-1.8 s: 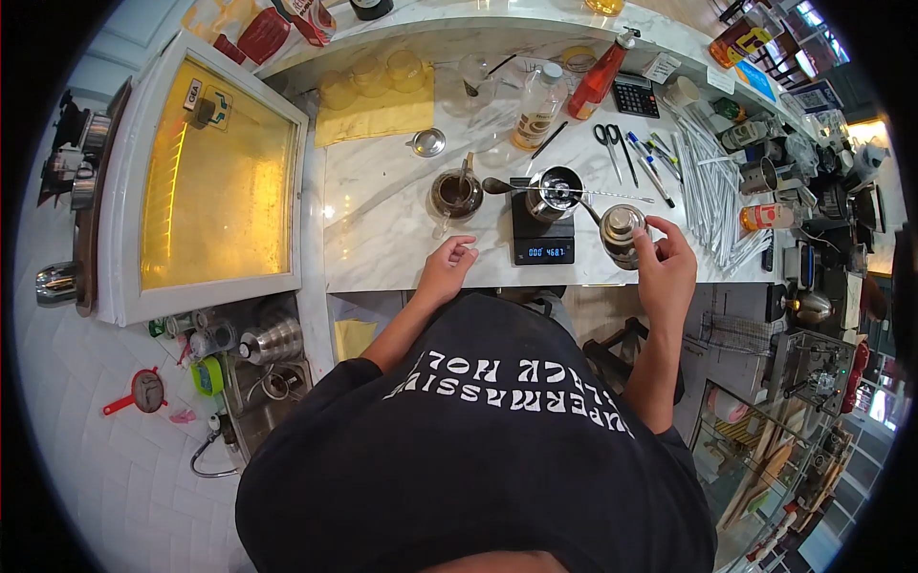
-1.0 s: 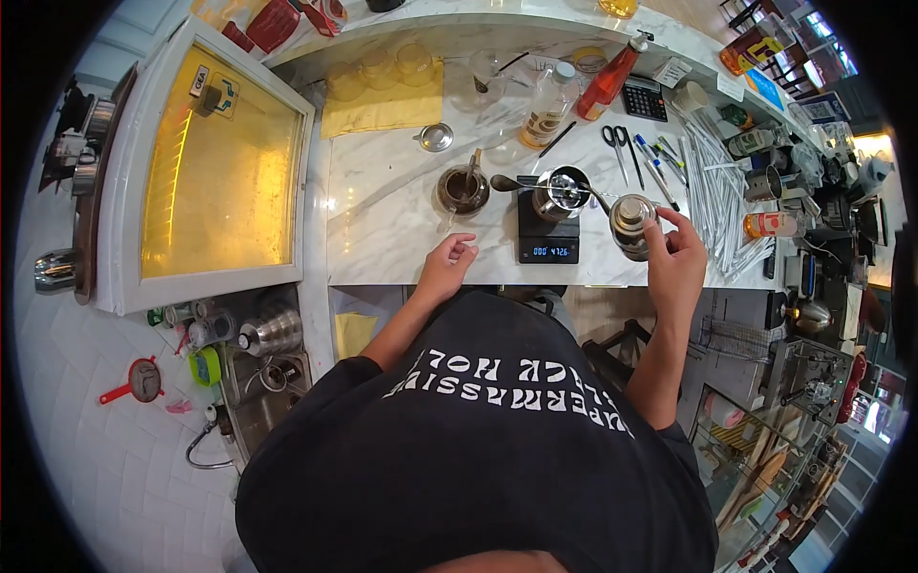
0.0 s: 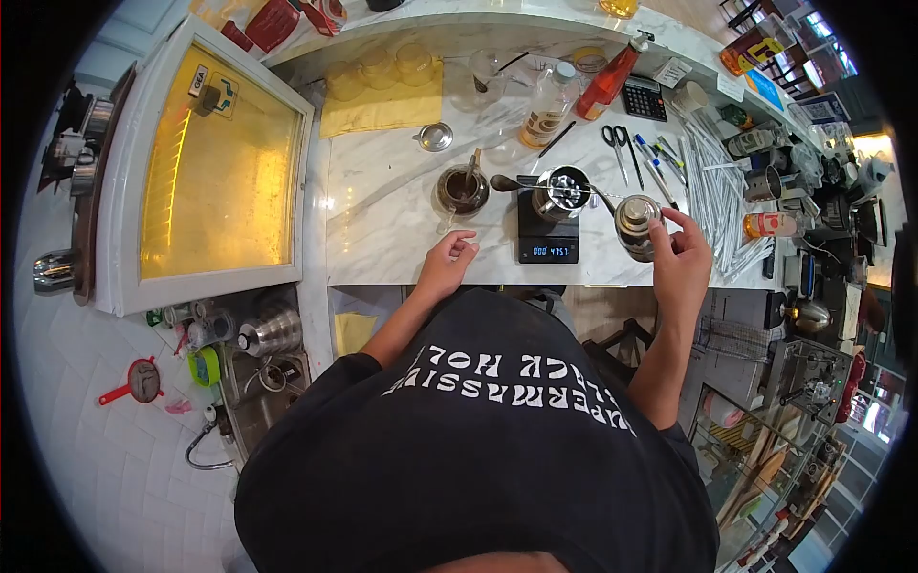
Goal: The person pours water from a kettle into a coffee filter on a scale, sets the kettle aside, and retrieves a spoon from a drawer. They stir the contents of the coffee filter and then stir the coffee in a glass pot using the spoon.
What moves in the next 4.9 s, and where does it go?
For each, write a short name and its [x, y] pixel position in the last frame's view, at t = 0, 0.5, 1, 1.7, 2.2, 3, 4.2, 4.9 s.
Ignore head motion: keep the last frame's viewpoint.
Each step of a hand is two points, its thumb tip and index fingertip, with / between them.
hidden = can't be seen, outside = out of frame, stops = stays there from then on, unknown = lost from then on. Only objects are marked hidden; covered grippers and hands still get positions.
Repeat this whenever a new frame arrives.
small steel gooseneck kettle: [638, 225] [629, 235] [643, 229] [635, 222] [639, 235] [613, 260] [285, 433] [205, 403]
left hand: [475, 247]/[474, 235] [479, 248]/[477, 236] [476, 249]/[474, 237] [480, 251]/[476, 239] [483, 250]/[478, 239] [493, 294]/[486, 282] [359, 449]/[354, 441] [327, 452]/[324, 448]
right hand: [655, 222]/[662, 214] [646, 233]/[651, 222] [660, 228]/[668, 218] [652, 219]/[658, 209] [659, 231]/[662, 223] [644, 260]/[640, 242] [289, 400]/[294, 393] [199, 369]/[206, 365]

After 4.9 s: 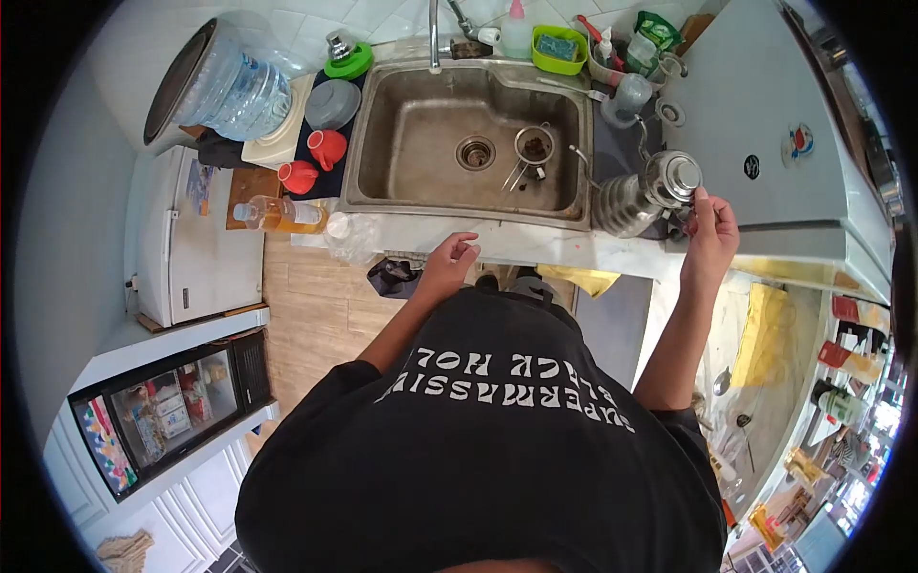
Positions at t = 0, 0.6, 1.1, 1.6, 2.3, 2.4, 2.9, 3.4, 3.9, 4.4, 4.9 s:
small steel gooseneck kettle: [670, 180] [648, 138] [642, 147] [644, 153] [643, 153] [643, 153] hidden hidden hidden hidden hidden
long twisted metal bar spoon: [678, 490] [678, 490] [678, 490] [678, 490] [678, 490] [678, 490] [678, 490] [678, 490] [678, 490] [676, 495] [669, 557]
left hand: [477, 250]/[475, 238] [491, 230]/[487, 221] [493, 219]/[489, 212] [501, 222]/[496, 214] [481, 249]/[482, 239] [481, 260]/[484, 249] [524, 316]/[529, 304] [589, 439]/[597, 430] [606, 466]/[612, 457] [643, 446]/[649, 439] [660, 453]/[664, 446]
right hand: [701, 190]/[699, 201] [661, 132]/[665, 148] [656, 140]/[656, 151] [658, 152]/[662, 164] [687, 233]/[702, 232] [683, 267]/[698, 267] [661, 419]/[665, 416] [627, 522]/[626, 515] [654, 522]/[654, 510] [668, 520]/[668, 511] outside/[658, 566]

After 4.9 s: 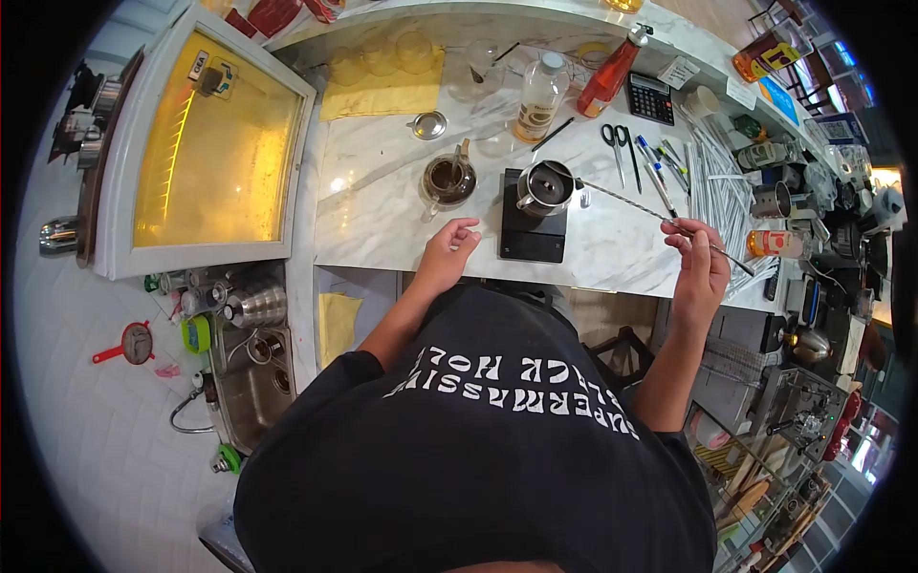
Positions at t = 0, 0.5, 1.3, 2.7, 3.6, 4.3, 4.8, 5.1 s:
long twisted metal bar spoon: [645, 209] [631, 206] [593, 222] [604, 221] [606, 215] [612, 214] [619, 213] [620, 212]
left hand: [477, 237]/[476, 225] [501, 220]/[499, 206] [521, 207]/[521, 205] stops
right hand: [700, 232]/[677, 221] [666, 219]/[654, 210] [612, 234]/[609, 235] [626, 234]/[619, 233] [635, 227]/[624, 226] [641, 226]/[627, 225] [648, 225]/[633, 224] [651, 222]/[637, 222]

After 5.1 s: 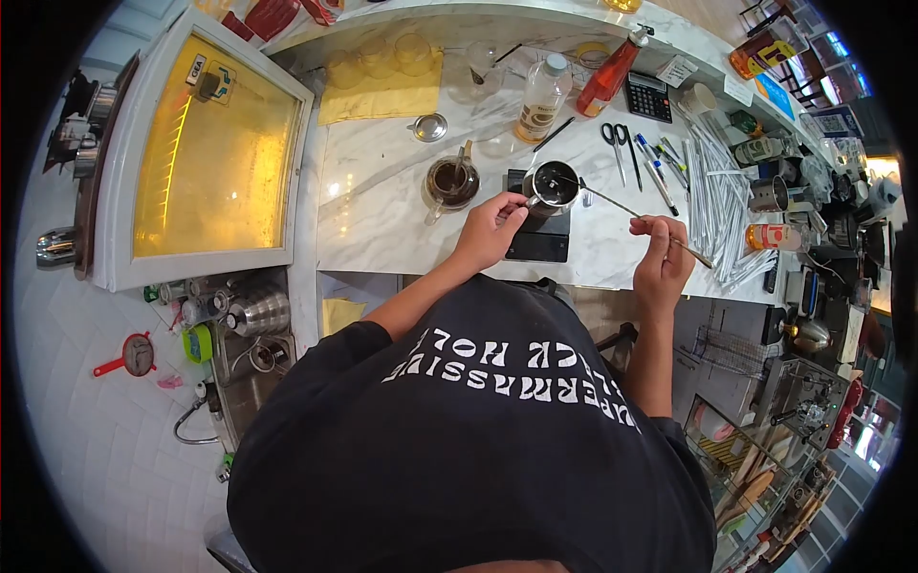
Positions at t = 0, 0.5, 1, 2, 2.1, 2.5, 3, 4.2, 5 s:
long twisted metal bar spoon: [628, 212] [626, 214] [643, 219] [633, 210] [630, 209] [652, 220] [664, 208] [640, 214] [657, 209]
left hand: [524, 212]/[525, 204] [524, 212]/[525, 203] [521, 213]/[523, 197] [534, 216]/[528, 199] [537, 219]/[529, 199] [539, 229]/[524, 199] [526, 244]/[510, 221] [493, 221]/[493, 210] [516, 218]/[512, 206]
right hand: [658, 221]/[644, 221] [654, 223]/[640, 222] [680, 240]/[664, 232] [646, 218]/[640, 220] [642, 216]/[638, 218] [654, 221]/[652, 223] [696, 214]/[682, 213] [674, 227]/[657, 221] [703, 222]/[683, 216]

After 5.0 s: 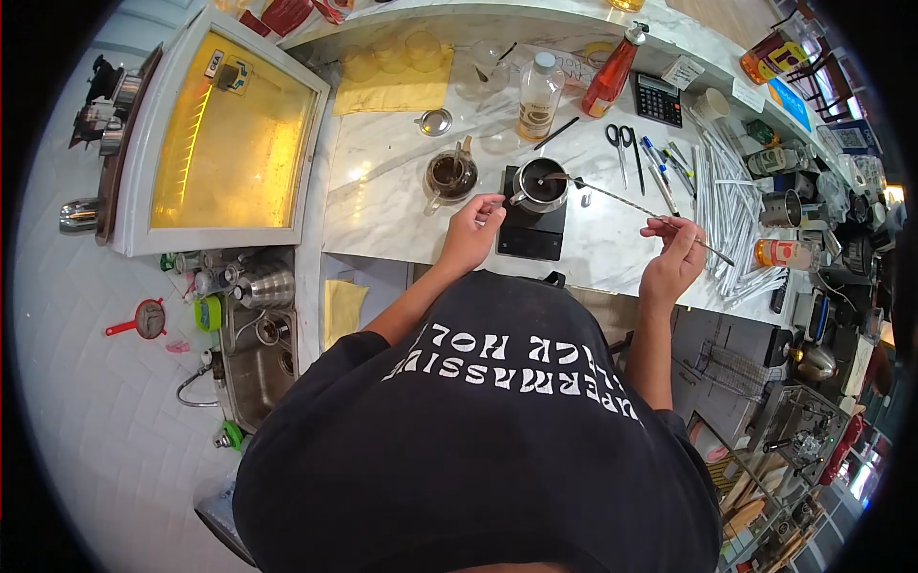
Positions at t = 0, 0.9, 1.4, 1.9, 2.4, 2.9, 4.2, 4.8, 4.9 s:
long twisted metal bar spoon: [640, 209] [641, 209] [624, 244] [621, 243] [611, 239] stops
left hand: [502, 212]/[501, 200] [508, 228]/[484, 198] [509, 248]/[486, 221] [507, 255]/[492, 234] [509, 255]/[496, 236] [510, 254]/[500, 238] [463, 247]/[457, 233] [441, 200]/[436, 201] [442, 197]/[436, 203]
right hand: [689, 225]/[668, 218] [707, 227]/[690, 224] [666, 253]/[655, 252] [659, 253]/[647, 251] [648, 246]/[636, 249] [642, 246]/[633, 247] [588, 235]/[579, 239] [511, 220]/[508, 224] [502, 218]/[499, 222]

